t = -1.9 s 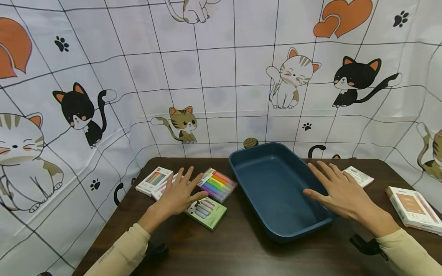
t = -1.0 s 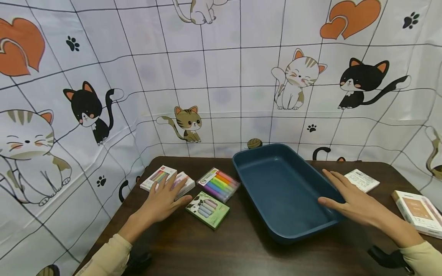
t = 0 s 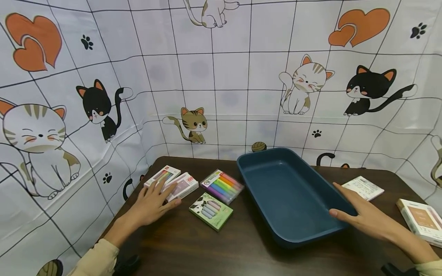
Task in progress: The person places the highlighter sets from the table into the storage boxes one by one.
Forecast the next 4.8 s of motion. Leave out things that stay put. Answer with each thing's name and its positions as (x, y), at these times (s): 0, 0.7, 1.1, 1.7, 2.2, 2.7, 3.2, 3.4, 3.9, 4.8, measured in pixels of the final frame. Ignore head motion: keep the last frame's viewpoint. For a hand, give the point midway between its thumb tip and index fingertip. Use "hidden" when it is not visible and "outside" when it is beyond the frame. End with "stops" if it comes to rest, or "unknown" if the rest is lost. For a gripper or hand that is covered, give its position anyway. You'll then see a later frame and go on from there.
right hand: (329, 194) (334, 199) (335, 200) (335, 203) stops

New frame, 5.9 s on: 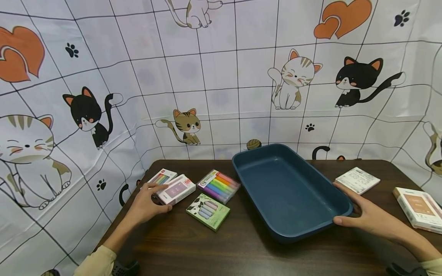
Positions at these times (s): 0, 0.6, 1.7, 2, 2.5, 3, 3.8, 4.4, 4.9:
white and purple highlighter box: (176, 189) (175, 187) (172, 179) (177, 177) (182, 171) (191, 168) (205, 164) (214, 164) (222, 165)
left hand: (167, 195) (166, 190) (164, 181) (170, 181) (175, 176) (184, 173) (198, 169) (206, 170) (213, 170)

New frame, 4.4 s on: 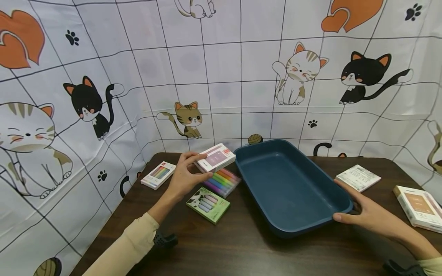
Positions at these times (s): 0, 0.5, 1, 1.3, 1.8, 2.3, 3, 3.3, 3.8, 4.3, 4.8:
white and purple highlighter box: (215, 159) (223, 159) (246, 160) (255, 163) (268, 166) (287, 176) (305, 187) (307, 190) (302, 196) (294, 211) (294, 211)
left hand: (207, 164) (214, 165) (234, 166) (244, 168) (256, 170) (274, 179) (292, 189) (295, 193) (294, 191) (285, 175) (284, 178)

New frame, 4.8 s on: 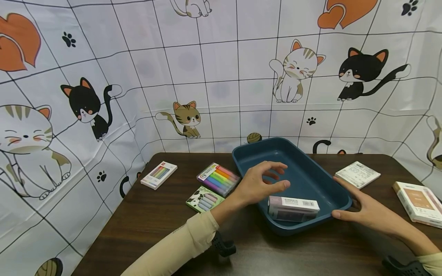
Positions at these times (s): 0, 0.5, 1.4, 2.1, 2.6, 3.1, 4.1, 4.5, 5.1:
left hand: (283, 175) (253, 165) (226, 172) (224, 175) (224, 175) (220, 173) (212, 172) stops

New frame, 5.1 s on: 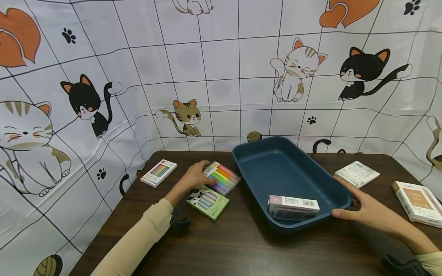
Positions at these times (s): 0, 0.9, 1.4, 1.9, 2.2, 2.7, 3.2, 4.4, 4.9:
clear pack of rainbow highlighters: (220, 178) (221, 178) (220, 178) (220, 179) (218, 178) (214, 175) (207, 163) (221, 153) (240, 152)
left hand: (211, 171) (214, 171) (214, 171) (213, 171) (211, 170) (207, 166) (199, 156) (209, 145) (229, 144)

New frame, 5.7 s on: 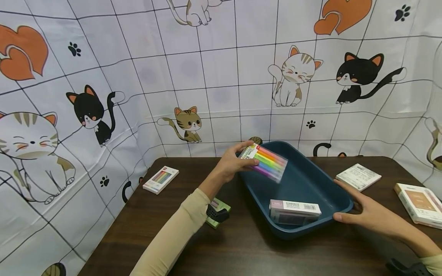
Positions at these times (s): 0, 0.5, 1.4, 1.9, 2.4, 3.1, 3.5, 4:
clear pack of rainbow highlighters: (264, 162) (273, 167) (279, 183) stops
left hand: (253, 152) (262, 155) (254, 150) (241, 151) (216, 156) (210, 159) (202, 164) (198, 165)

